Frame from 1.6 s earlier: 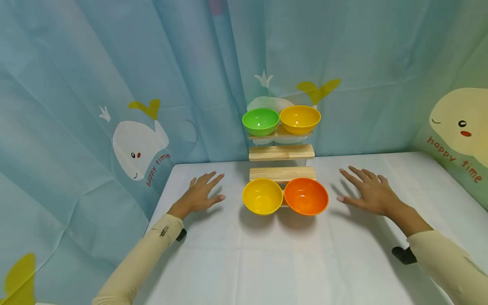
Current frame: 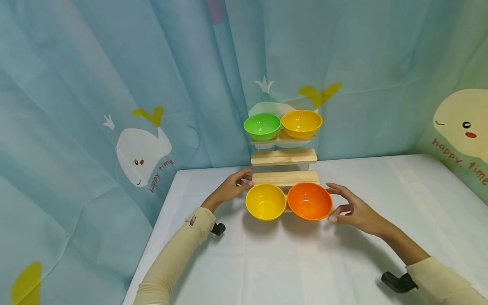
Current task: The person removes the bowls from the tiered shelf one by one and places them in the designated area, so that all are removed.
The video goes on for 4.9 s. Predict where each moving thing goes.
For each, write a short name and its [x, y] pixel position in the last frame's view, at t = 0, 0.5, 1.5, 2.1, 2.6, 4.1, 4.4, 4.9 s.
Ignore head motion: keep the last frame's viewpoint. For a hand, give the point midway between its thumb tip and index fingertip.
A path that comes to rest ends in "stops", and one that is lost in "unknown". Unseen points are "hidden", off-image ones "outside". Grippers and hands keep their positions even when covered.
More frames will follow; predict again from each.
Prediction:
orange plastic bowl: [310, 202] [310, 202] [309, 202] [310, 201] [313, 199] [313, 205] [305, 214] [292, 227]
right hand: [337, 200] [333, 202] [325, 201] [324, 202] [328, 199] [328, 206] [321, 213] [308, 225]

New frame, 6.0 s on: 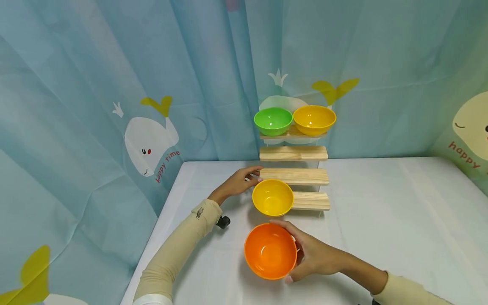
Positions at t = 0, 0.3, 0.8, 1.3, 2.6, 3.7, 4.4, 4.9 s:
orange plastic bowl: [271, 251] [265, 253] [256, 255] [250, 252] [240, 253] stops
right hand: [287, 248] [281, 250] [271, 251] [265, 249] [255, 250] [285, 256] [318, 227] [312, 200]

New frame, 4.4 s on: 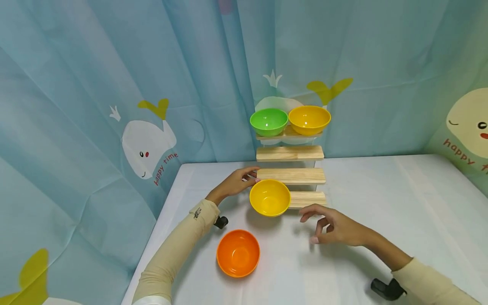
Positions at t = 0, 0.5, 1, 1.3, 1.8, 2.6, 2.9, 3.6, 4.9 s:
yellow plastic bowl: [270, 197] [270, 197] [270, 197] [270, 197] [270, 197] [270, 198] [274, 197] [283, 201] [289, 223]
right hand: [315, 226] [309, 199] [296, 199] [290, 197] [285, 197] [283, 197] [287, 197] [296, 202] [304, 223]

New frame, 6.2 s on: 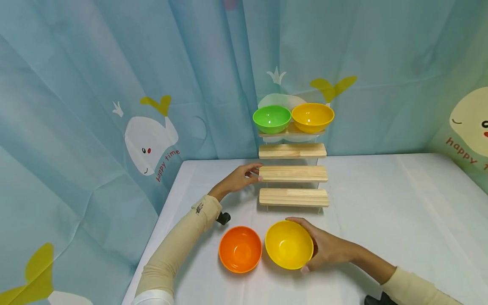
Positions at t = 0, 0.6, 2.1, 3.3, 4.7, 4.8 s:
yellow plastic bowl: [289, 245] [287, 252] stops
right hand: [303, 242] [301, 250] [300, 251] [321, 215] [347, 118] [346, 115]

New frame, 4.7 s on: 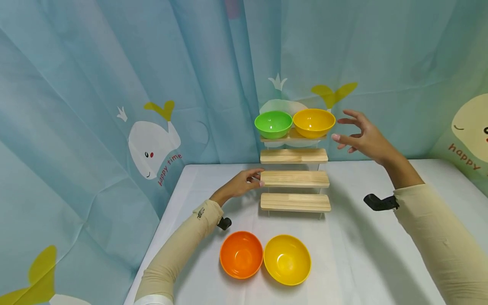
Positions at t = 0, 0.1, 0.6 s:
right hand: [348, 123] [347, 120] [335, 115]

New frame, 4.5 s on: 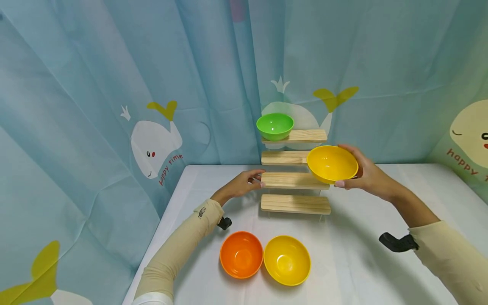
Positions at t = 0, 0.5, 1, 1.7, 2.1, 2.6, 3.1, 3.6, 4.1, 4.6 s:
yellow plastic bowl: [332, 164] [335, 179] [335, 193] [337, 209] [338, 219] [341, 229] [343, 238] [343, 252] [339, 261] [340, 262]
right hand: [347, 164] [348, 178] [349, 193] [352, 208] [354, 218] [357, 227] [359, 236] [357, 247] [354, 256] [355, 259]

